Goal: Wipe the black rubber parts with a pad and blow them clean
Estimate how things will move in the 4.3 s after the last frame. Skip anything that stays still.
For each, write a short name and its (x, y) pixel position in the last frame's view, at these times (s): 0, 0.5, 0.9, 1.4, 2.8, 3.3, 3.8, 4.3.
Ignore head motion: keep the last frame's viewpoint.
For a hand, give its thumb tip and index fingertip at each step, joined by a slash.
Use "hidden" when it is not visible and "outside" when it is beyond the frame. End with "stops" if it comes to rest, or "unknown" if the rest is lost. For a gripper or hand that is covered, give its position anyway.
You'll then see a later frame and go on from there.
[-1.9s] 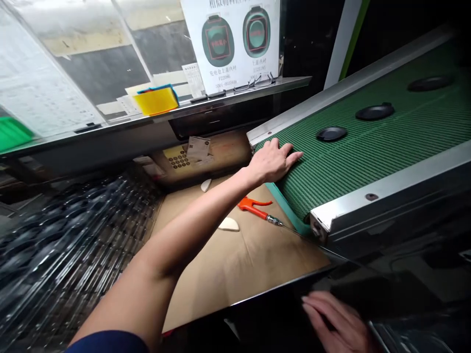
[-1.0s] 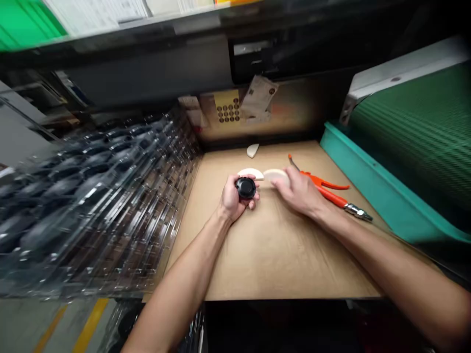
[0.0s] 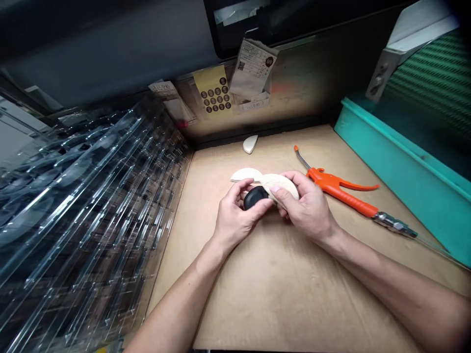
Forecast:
black oval rubber part: (255, 198) (251, 198) (237, 204) (245, 215) (245, 215) (248, 220) (249, 220) (254, 225)
white half-moon wiping pad: (279, 185) (279, 188) (271, 202) (264, 204) (269, 218) (261, 224) (261, 224) (265, 210)
left hand: (272, 199)/(256, 182) (260, 192)/(250, 182) (209, 182)/(244, 189) (221, 180)/(257, 207) (215, 180)/(257, 215) (223, 181)/(261, 221) (223, 184)/(262, 223) (228, 183)/(265, 226)
right hand: (271, 188)/(274, 184) (263, 187)/(265, 187) (261, 204)/(262, 198) (261, 208)/(255, 203) (266, 219)/(262, 219) (261, 227)/(252, 226) (261, 228)/(251, 224) (266, 216)/(255, 211)

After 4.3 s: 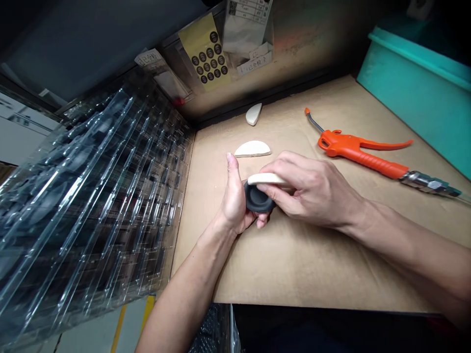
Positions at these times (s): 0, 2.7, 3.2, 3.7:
black oval rubber part: (258, 196) (203, 167) (206, 166) (209, 166)
white half-moon wiping pad: (269, 179) (302, 188) stops
orange air blow gun: (355, 152) hidden hidden (343, 142)
left hand: (228, 156)/(269, 195) (194, 162)/(204, 155) (187, 163)/(208, 157) (180, 154)/(211, 160)

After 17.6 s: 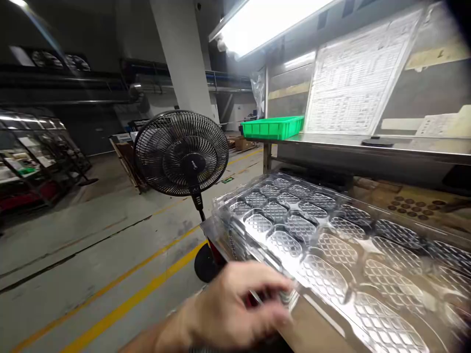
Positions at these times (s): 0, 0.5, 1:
clear plastic compartment tray: hidden (308, 248) (285, 205)
left hand: (273, 278)/(278, 265) (214, 218)/(217, 220) (218, 221)/(206, 199)

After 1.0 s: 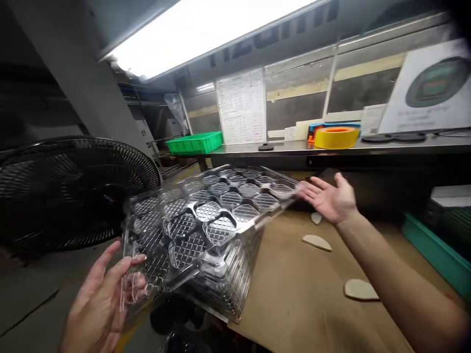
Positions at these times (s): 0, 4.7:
clear plastic compartment tray: (210, 218) (253, 211)
left hand: (139, 262)/(122, 242) (314, 290)/(302, 286)
right hand: (331, 174)/(304, 177) (438, 294)/(445, 294)

